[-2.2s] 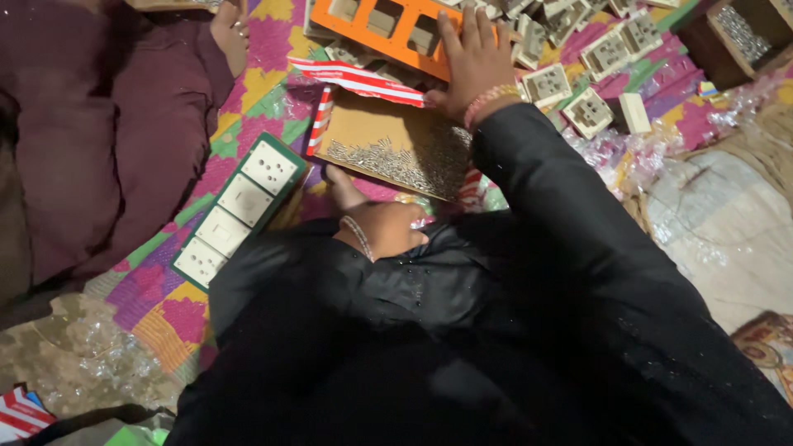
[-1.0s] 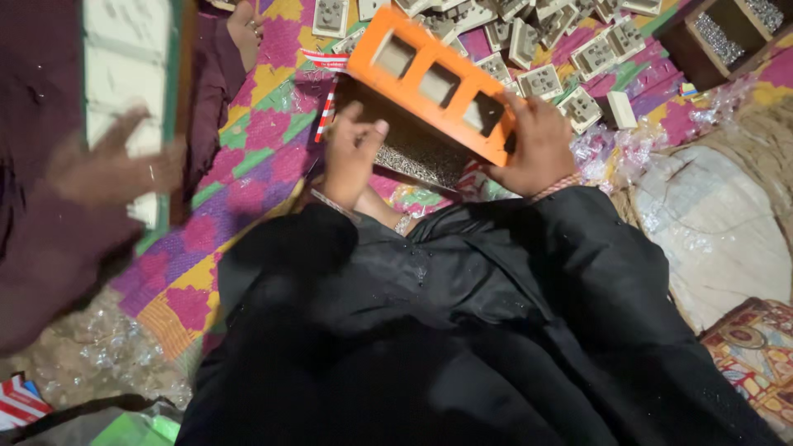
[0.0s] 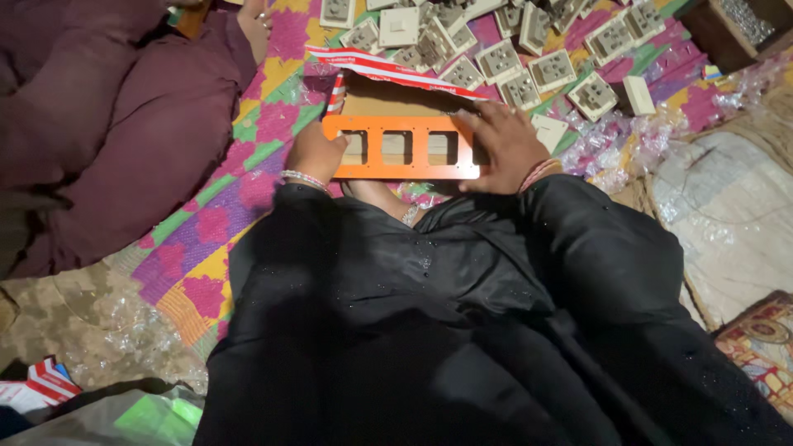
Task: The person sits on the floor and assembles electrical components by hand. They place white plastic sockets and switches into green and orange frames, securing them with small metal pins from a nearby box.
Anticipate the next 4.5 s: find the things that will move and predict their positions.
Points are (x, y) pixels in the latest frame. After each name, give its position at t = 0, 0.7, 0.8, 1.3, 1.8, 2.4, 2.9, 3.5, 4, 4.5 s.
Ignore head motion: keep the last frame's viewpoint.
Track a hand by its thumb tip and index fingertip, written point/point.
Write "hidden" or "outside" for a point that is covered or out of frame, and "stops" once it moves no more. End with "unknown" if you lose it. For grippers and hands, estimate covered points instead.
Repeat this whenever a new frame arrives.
orange four-slot frame: (401, 147) (419, 149) stops
left hand: (348, 139)/(332, 135) (341, 138)/(324, 127) (340, 136)/(326, 128) (339, 136)/(331, 130) (346, 136)/(331, 127) (277, 90)/(209, 74) (344, 139)/(335, 136) (371, 188)/(372, 108) stops
right hand: (470, 187)/(467, 118) (504, 151)/(520, 131) (504, 151)/(520, 133) (499, 153)/(523, 143) (500, 152)/(524, 141) (502, 152)/(522, 136) (522, 127)/(518, 141) (511, 131)/(512, 128) stops

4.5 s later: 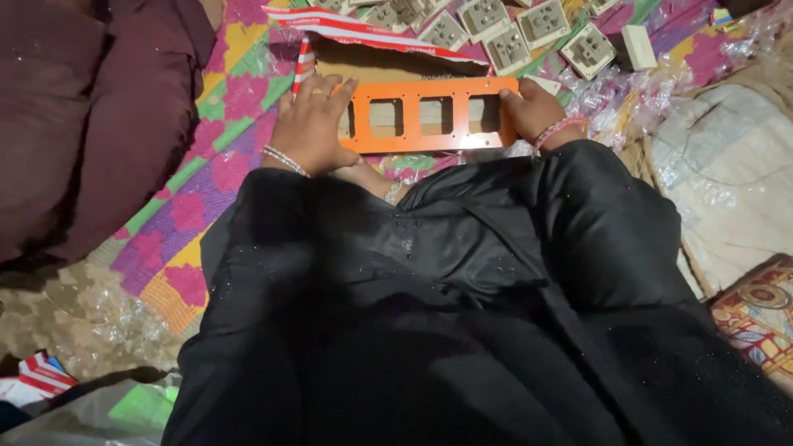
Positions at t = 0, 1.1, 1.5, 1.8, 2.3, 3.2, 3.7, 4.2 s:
left hand: (356, 159)/(352, 78) (354, 160)/(349, 75) (353, 160)/(348, 77) (347, 159)/(338, 71) (321, 150)/(312, 76) (333, 146)/(315, 67) (346, 115)/(319, 48) (353, 114)/(338, 59)
right hand: (505, 89)/(512, 89) (478, 157)/(500, 61) (482, 152)/(498, 71) (481, 152)/(501, 69) (485, 145)/(500, 71) (489, 152)/(513, 58) (642, 58)/(662, 50) (565, 43)/(575, 15)

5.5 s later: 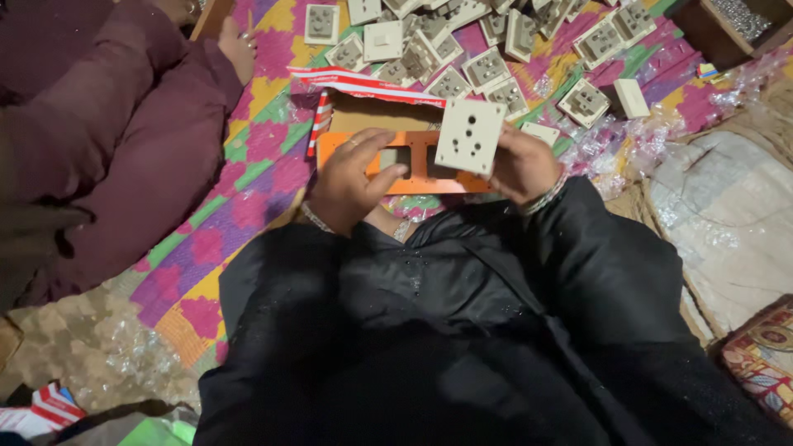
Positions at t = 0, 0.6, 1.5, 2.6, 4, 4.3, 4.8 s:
white five-pin socket: (470, 136) (364, 160) (348, 169) stops
left hand: (399, 170)/(389, 134) (341, 155)/(350, 141) (336, 147)/(339, 143) (347, 201)/(340, 135) (348, 193)/(343, 137) (348, 194)/(344, 138) (351, 202)/(347, 136)
right hand: (496, 128)/(466, 114) (440, 171)/(431, 138) (454, 203)/(451, 131) stops

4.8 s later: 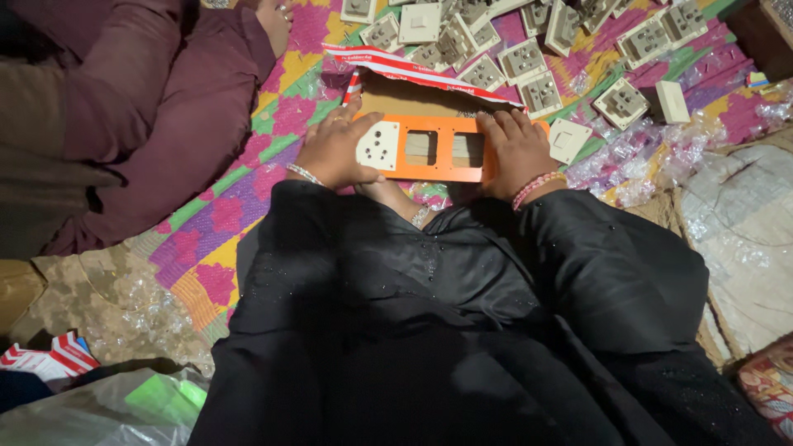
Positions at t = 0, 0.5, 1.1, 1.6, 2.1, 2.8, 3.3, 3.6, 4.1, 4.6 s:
white rocker switch: hidden hidden hidden hidden hidden (467, 156) (465, 157) (465, 154) (483, 181) (468, 163)
left hand: (375, 183)/(377, 115) (397, 158)/(376, 90) (443, 141)/(426, 108) (369, 124)/(353, 104) (365, 119)/(350, 99) (429, 149)/(446, 146) (446, 167)/(444, 158) (443, 170)/(443, 158) (460, 181)/(455, 174) (450, 173)/(448, 159)
right hand: (478, 190)/(482, 115) (475, 190)/(478, 119) (470, 193)/(479, 118) (517, 96)/(530, 64) (461, 68)/(481, 56) (508, 161)/(500, 146) (499, 154)/(487, 148) (486, 165)/(488, 144) (496, 168)/(485, 163) (501, 153)/(493, 139)

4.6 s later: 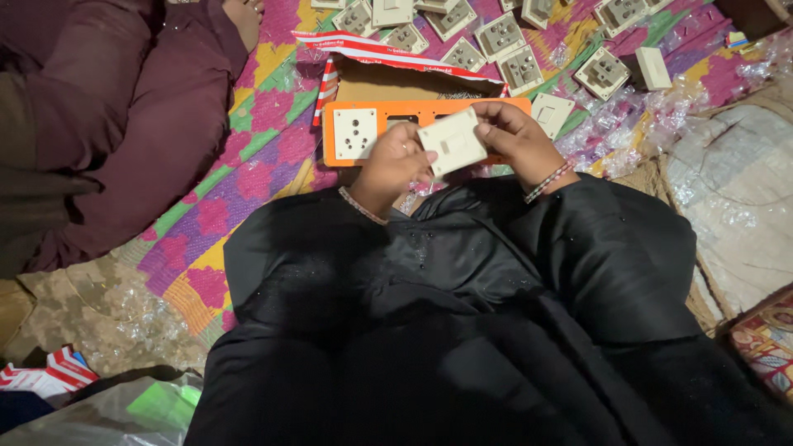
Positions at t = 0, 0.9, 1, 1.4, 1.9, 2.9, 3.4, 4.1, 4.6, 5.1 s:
white rocker switch: (452, 142) (448, 174) (443, 169) (405, 134) stops
white five-pin socket: (537, 11) (537, 11) (537, 11) (537, 11) (537, 11) outside (529, 63) (460, 149) (483, 148) (501, 139)
left hand: (435, 154)/(432, 140) (445, 202)/(458, 137) (441, 191)/(452, 132) (406, 163)/(410, 100) (412, 167)/(409, 106) (421, 139)/(414, 92) (426, 138)/(420, 106) (446, 160)/(450, 153) (455, 166)/(458, 155) (441, 159)/(441, 145)
right hand: (484, 130)/(476, 117) (461, 156)/(450, 149) (460, 151)/(446, 144) (473, 182)/(475, 103) (473, 175)/(475, 105) (525, 16)/(540, 17) (568, 55)/(579, 39) (504, 130)/(495, 122) (502, 134)/(495, 121) (520, 116)/(509, 111)

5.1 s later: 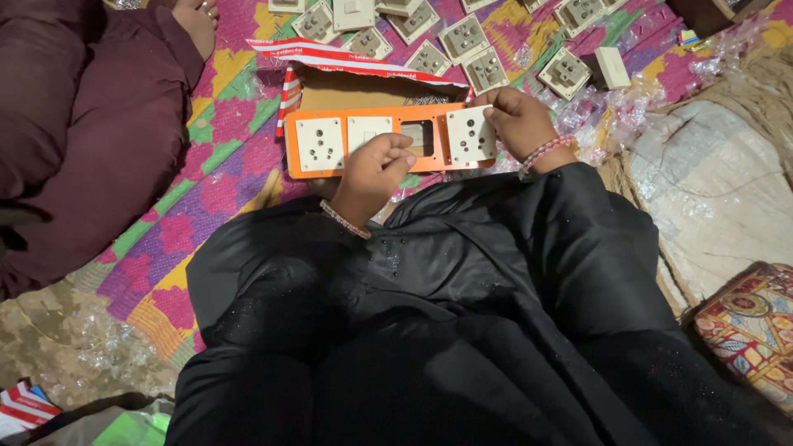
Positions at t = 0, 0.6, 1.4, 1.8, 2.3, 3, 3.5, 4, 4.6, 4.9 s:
white five-pin socket: (471, 135) (464, 134) (451, 133) (462, 128) stops
white five-pin socket: (463, 38) (463, 38) (463, 38) (463, 38) (463, 38) outside (470, 121) (439, 193) (437, 181) (446, 188)
left hand: (410, 159)/(411, 144) (414, 168)/(412, 149) (419, 174)/(413, 150) (419, 175)/(414, 152) (413, 225)/(405, 208) (408, 214)/(400, 199) (420, 182)/(413, 169) (428, 196)/(429, 181) (414, 185)/(415, 183) (426, 198)/(419, 200)
right hand: (489, 111)/(478, 106) (450, 165)/(464, 91) (439, 170)/(448, 97) (440, 139)/(445, 86) (477, 49)/(476, 24) outside (493, 107)/(466, 94) (444, 166)/(426, 176) (442, 176)/(428, 166) (444, 169)/(430, 170)

